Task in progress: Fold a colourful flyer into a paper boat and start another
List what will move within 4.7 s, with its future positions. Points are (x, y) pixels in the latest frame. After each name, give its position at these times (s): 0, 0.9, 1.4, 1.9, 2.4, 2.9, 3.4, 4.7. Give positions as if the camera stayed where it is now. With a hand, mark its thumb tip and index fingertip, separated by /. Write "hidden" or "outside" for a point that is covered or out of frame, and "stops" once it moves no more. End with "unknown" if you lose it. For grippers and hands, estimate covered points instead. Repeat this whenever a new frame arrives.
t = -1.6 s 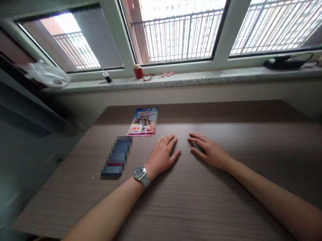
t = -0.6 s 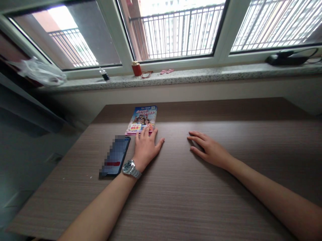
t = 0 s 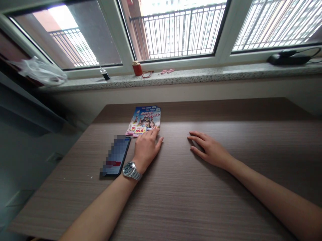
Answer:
colourful paper flyer: (147, 122) (177, 130) (185, 141) (188, 146) (188, 151) (190, 151) (191, 152) (186, 144)
left hand: (162, 138)/(160, 130) (173, 148)/(176, 147) (186, 168)/(188, 167) (186, 157)/(180, 138) (185, 162)/(186, 142) (187, 159)/(184, 140) unknown
right hand: (193, 148)/(188, 139) (197, 143)/(191, 137) (192, 149)/(186, 137) (190, 155)/(185, 141) (187, 155)/(184, 139) (185, 156)/(183, 139) (195, 148)/(194, 134) (193, 153)/(186, 141)

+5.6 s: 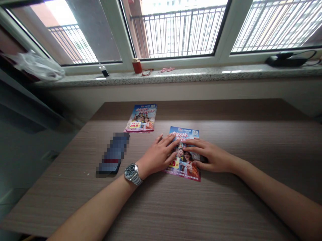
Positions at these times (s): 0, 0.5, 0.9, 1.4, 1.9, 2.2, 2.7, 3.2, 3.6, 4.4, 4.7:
colourful paper flyer: (183, 151) (184, 150) (183, 148) (185, 146) (185, 146) (185, 146) (185, 146) (185, 144) (186, 148) (188, 150) (189, 150)
left hand: (178, 154)/(182, 141) (181, 154)/(182, 141) (182, 153)/(182, 141) (182, 172)/(188, 152) (183, 170)/(188, 153) (183, 170)/(189, 153) (182, 170)/(189, 152) (182, 159)/(187, 156) (182, 160)/(188, 157) (180, 153)/(180, 136) (181, 155)/(182, 143)
right hand: (196, 163)/(183, 151) (196, 161)/(186, 150) (202, 171)/(190, 155) (202, 169)/(191, 153) (202, 169)/(191, 152) (202, 170)/(191, 152) (203, 164)/(193, 153) (204, 166)/(197, 155) (205, 159)/(202, 158) (202, 153)/(201, 150) (204, 150)/(200, 142)

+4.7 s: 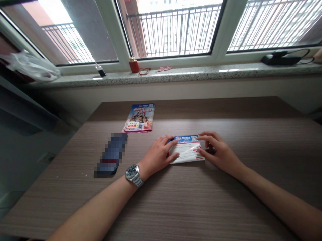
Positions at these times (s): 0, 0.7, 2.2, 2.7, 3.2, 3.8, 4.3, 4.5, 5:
left hand: (178, 155)/(179, 142) (180, 156)/(180, 143) (176, 145)/(175, 137) stops
right hand: (200, 149)/(197, 141) (196, 151)/(195, 140) (195, 146)/(196, 140) stops

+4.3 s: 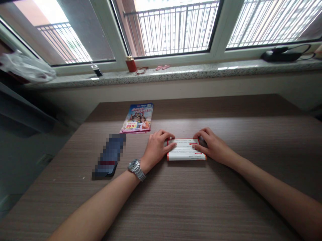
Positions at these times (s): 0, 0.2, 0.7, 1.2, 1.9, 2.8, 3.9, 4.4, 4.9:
left hand: (175, 144)/(175, 139) (175, 144)/(174, 139) (175, 144)/(176, 141) (175, 144)/(176, 141) (175, 140)/(178, 137) (182, 159)/(188, 150) stops
right hand: (194, 145)/(195, 140) (194, 145)/(195, 140) (194, 145)/(191, 139) (193, 146)/(187, 141) stops

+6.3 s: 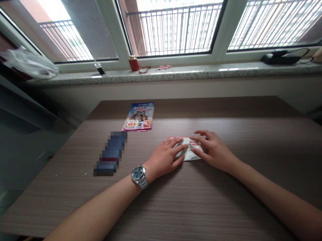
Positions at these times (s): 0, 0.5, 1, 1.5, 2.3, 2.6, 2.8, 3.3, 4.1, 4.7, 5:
colourful paper flyer: (186, 149) (186, 149) (186, 149) (186, 149) (185, 150) (186, 149) (186, 149) (186, 149) (185, 149) (179, 145) (177, 144)
left hand: (185, 157)/(189, 146) (185, 157)/(188, 147) (185, 158)/(188, 147) (185, 158)/(188, 147) (185, 158)/(188, 147) (179, 160)/(182, 142) (177, 160)/(179, 140) (173, 160)/(176, 140) (173, 163)/(190, 156) (181, 165)/(189, 154) (183, 164)/(188, 151)
right hand: (194, 148)/(190, 138) (188, 157)/(186, 140) (198, 158)/(195, 140) (203, 158)/(197, 141) unknown

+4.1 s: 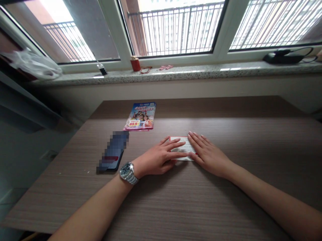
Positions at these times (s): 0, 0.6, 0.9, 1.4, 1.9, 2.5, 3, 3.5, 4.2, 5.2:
colourful paper flyer: (186, 149) (181, 145) (179, 144) (182, 149) stops
left hand: (174, 162)/(191, 155) (183, 164)/(191, 153) (184, 163)/(189, 150) (177, 152)/(184, 142) (180, 155)/(183, 143) (183, 156)/(187, 143) (183, 156)/(186, 142) unknown
right hand: (189, 154)/(187, 136) (193, 149)/(187, 136) (194, 148)/(188, 139) (194, 151)/(187, 144) (197, 144)/(193, 142) (196, 143)/(195, 143) (195, 142)/(194, 142) (196, 148)/(196, 147) (199, 160)/(199, 153) (197, 148)/(198, 150)

